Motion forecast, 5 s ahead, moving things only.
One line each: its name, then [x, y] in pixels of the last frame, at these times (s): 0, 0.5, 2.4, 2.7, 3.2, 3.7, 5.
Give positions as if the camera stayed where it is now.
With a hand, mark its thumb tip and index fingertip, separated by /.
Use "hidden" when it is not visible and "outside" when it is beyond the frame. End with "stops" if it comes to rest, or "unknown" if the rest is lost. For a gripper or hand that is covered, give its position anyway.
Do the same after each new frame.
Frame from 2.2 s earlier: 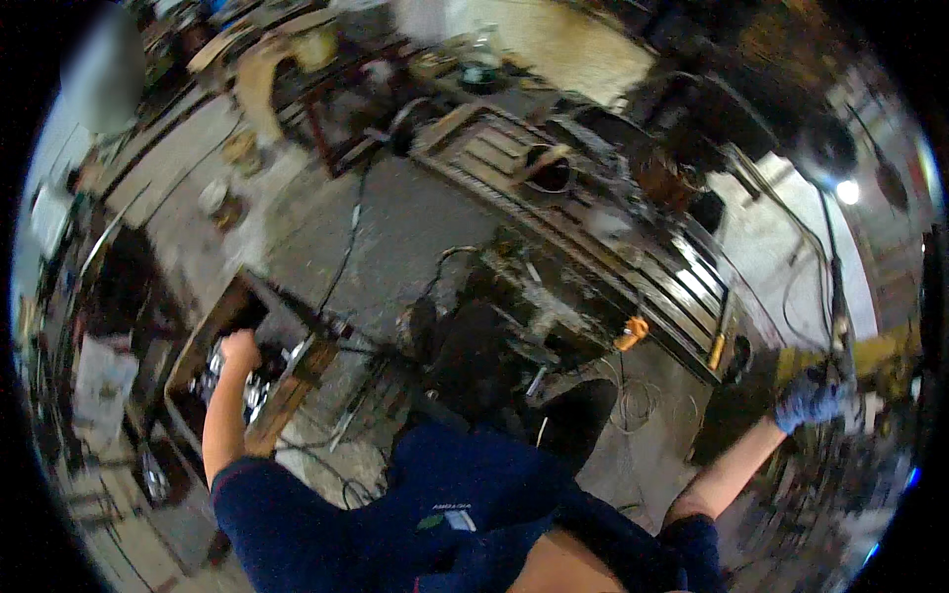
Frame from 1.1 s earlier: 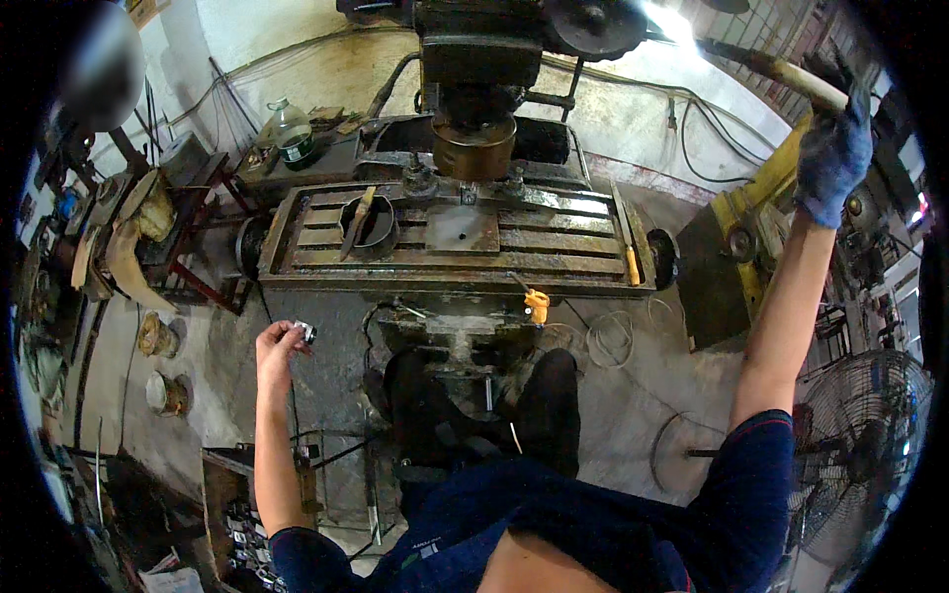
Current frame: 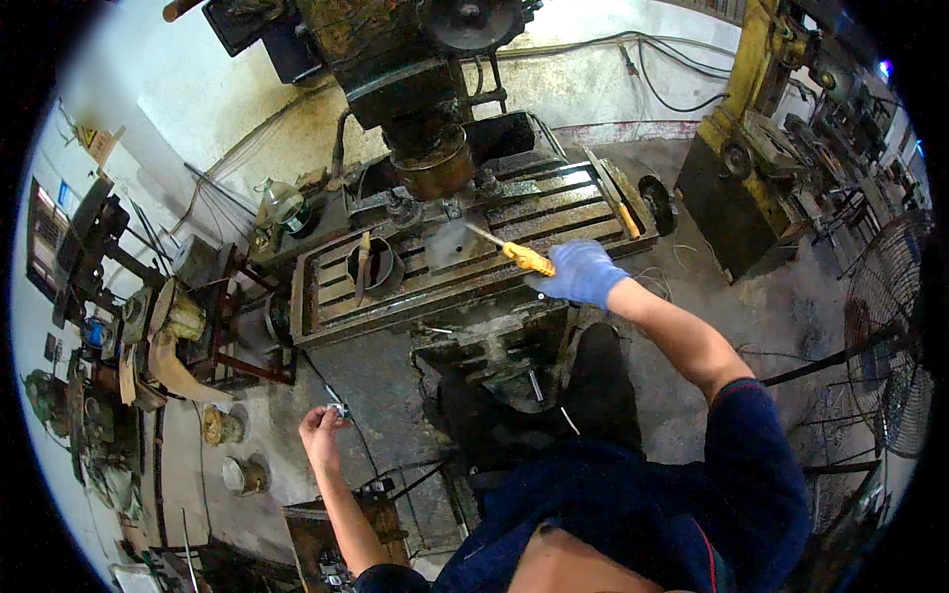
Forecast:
machine feed lever with taped handle: outside outside outside outside outside [600, 55] [607, 53]
orange air blow gun: [523, 256] [505, 252] [548, 286] stops
small shiny metal block: [340, 412] [378, 385] [446, 224] [454, 212] stops
left hand: [332, 410]/[332, 409] [372, 380]/[373, 383] [450, 231]/[449, 225] [457, 222]/[454, 216] [449, 219]/[431, 215] [456, 215]/[441, 220] [452, 218]/[436, 222]
right hand: [533, 279]/[554, 263] [516, 279]/[537, 269] [605, 317]/[609, 312] [629, 302]/[631, 296] outside [745, 105]/[712, 96] [724, 97]/[695, 86]

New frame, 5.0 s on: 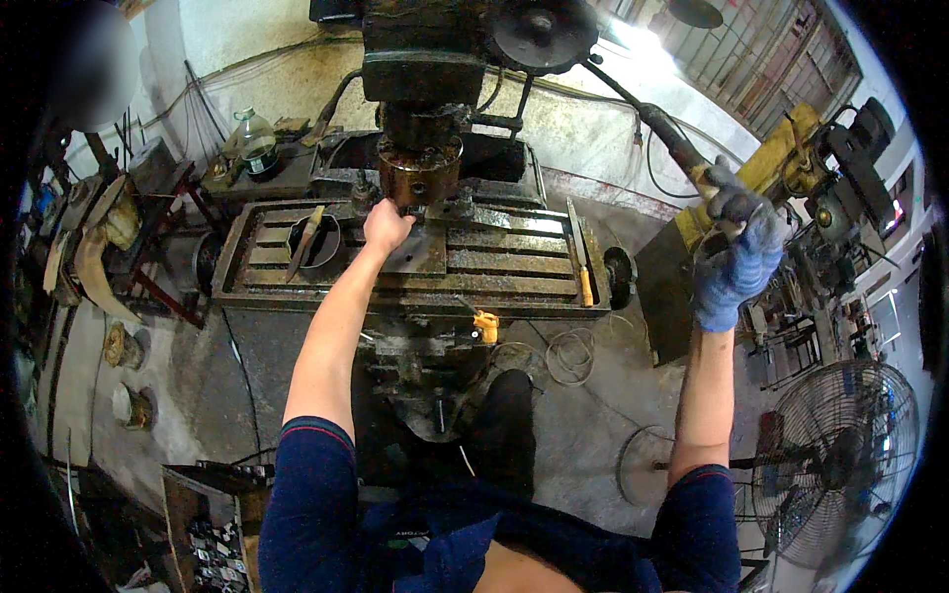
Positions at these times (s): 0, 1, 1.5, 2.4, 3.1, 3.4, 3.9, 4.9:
machine feed lever with taped handle: [672, 138] [668, 141] [668, 148] [647, 163] [640, 168] [644, 159] [661, 135] hidden
wooden-handled brush: [305, 242] [305, 238] [374, 220] [407, 236] [406, 241] [405, 238] [408, 230] [354, 219]
left hand: [412, 221]/[395, 219] [302, 273]/[297, 241] [357, 230]/[357, 224] [382, 245]/[383, 238] [382, 251]/[385, 243] [379, 249]/[381, 243] [378, 239]/[382, 237] [324, 241]/[324, 234]
right hand: [755, 226]/[726, 200] [756, 229]/[723, 221] [751, 234]/[721, 230] [720, 260]/[686, 260] [707, 268]/[673, 259] [717, 257]/[699, 210] [743, 205]/[720, 191] [774, 167]/[794, 140]

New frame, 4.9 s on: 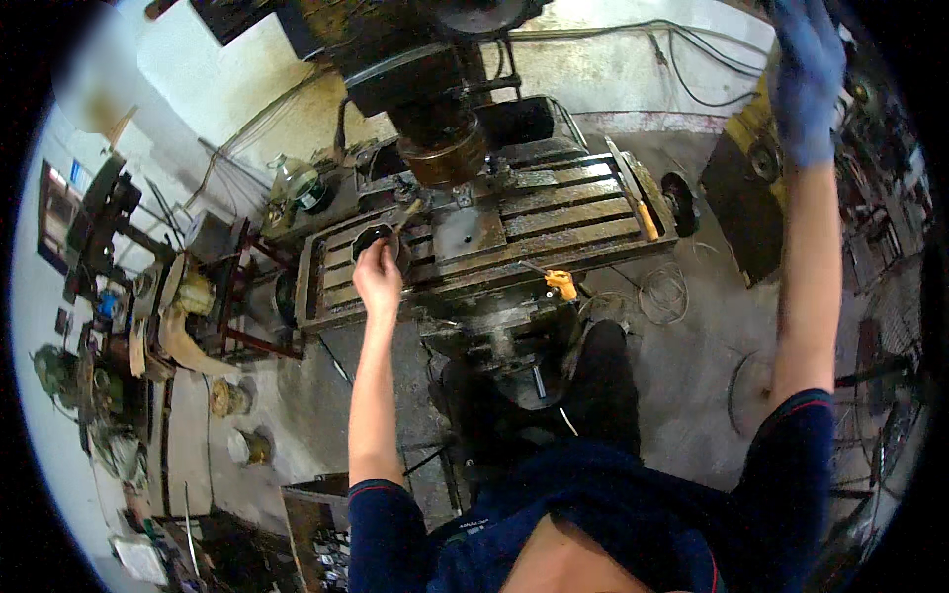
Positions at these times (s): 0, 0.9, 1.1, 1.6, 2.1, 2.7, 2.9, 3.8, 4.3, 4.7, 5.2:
orange air blow gun: [559, 282] [562, 281] [593, 243] [484, 224] [522, 362] [487, 391] [500, 389] [490, 405] [502, 384] [517, 340] [542, 269]
wooden-handled brush: [397, 227] [357, 261] stops
small shiny metal block: hidden hidden hidden hidden hidden hidden hidden [300, 505] [419, 385] [434, 360] [436, 351]
left hand: [377, 255]/[375, 249] [318, 338]/[315, 334] [333, 366]/[332, 364] [389, 350]/[391, 343] [438, 354]/[447, 356] [372, 440]/[373, 433] [322, 521]/[313, 513] [300, 503]/[302, 493] [408, 378]/[407, 375] [421, 352]/[422, 347] [435, 347]/[435, 346]
right hand: [756, 35]/outside [555, 293]/[562, 283] [577, 268]/[589, 243] [496, 242]/[524, 231] [549, 377]/[566, 353] [517, 402]/[525, 385] [528, 401]/[534, 383] [517, 419]/[521, 395] [516, 409]/[546, 385] [528, 360]/[548, 341] [539, 284]/[549, 274]

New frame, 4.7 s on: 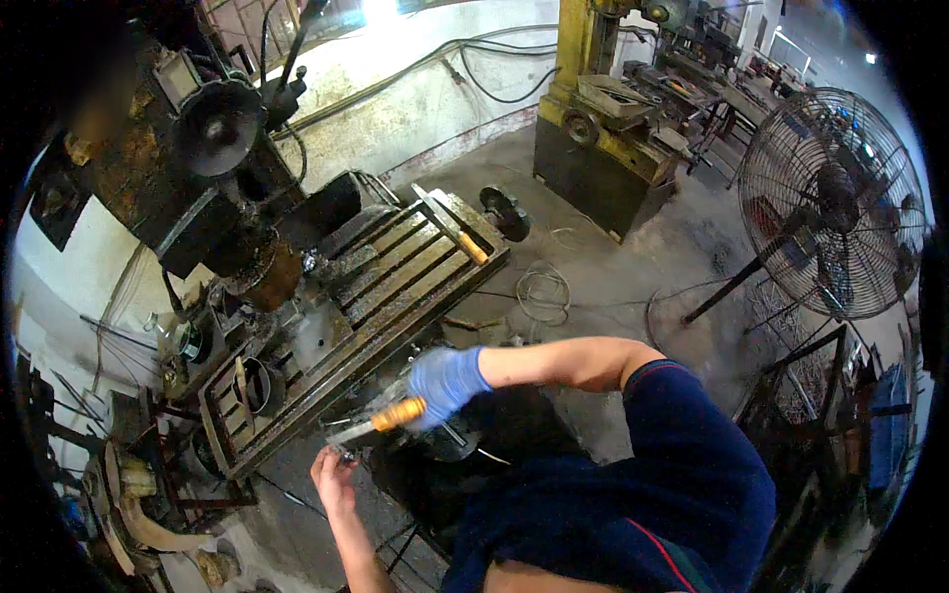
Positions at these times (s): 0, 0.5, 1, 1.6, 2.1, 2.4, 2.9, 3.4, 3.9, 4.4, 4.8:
machine feed lever with taped handle: outside outside outside outside outside [394, 79] [395, 104] [407, 116] [411, 124] [431, 122] [450, 59]
orange air blow gun: [394, 415] [403, 335] [419, 348] stops
small shiny metal block: [346, 457] [342, 449] [311, 336] [302, 306] [307, 297] [304, 308] stops
left hand: [334, 454]/[334, 448] [343, 444]/[342, 443] [316, 334]/[309, 327] [312, 312]/[296, 310] [310, 310]/[294, 313] [312, 310]/[301, 320] [311, 316]/[298, 320] [300, 393]/[294, 385] [296, 459]/[289, 451] [269, 528]/[264, 522] outside
right hand: [416, 426]/[430, 400] [408, 348]/[415, 334] [453, 361]/[463, 346] [493, 299]/[493, 288] outside [503, 60]/[481, 62] [503, 120]/[480, 130] [500, 154]/[466, 152] [493, 184]/[467, 186] [468, 172]/[469, 181] [525, 125]/[506, 108]

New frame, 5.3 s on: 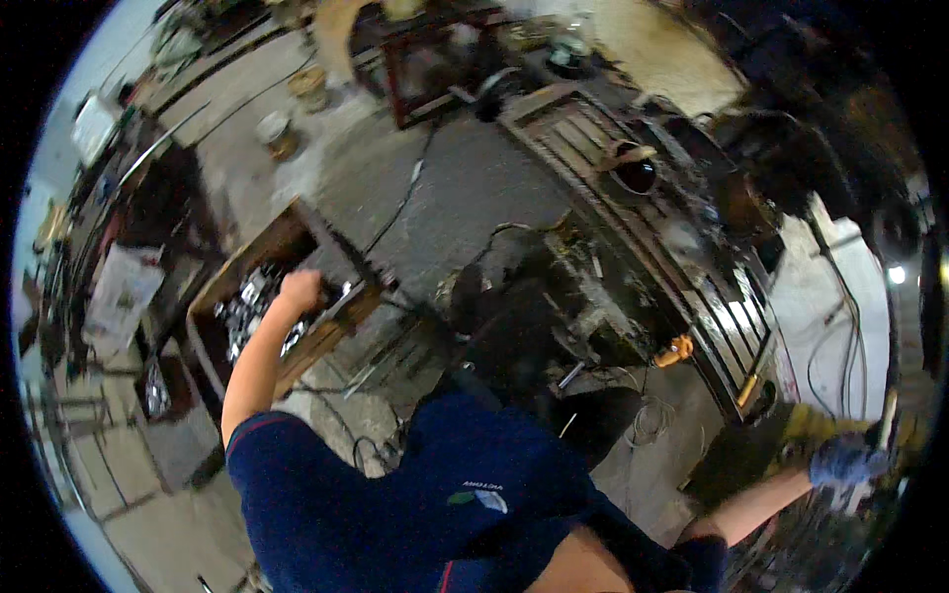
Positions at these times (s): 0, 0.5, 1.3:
machine feed lever with taped handle: [894, 374] [905, 375] [912, 350]
left hand: [312, 290]/[311, 282] [310, 287]/[303, 281] [311, 271]/[305, 259]

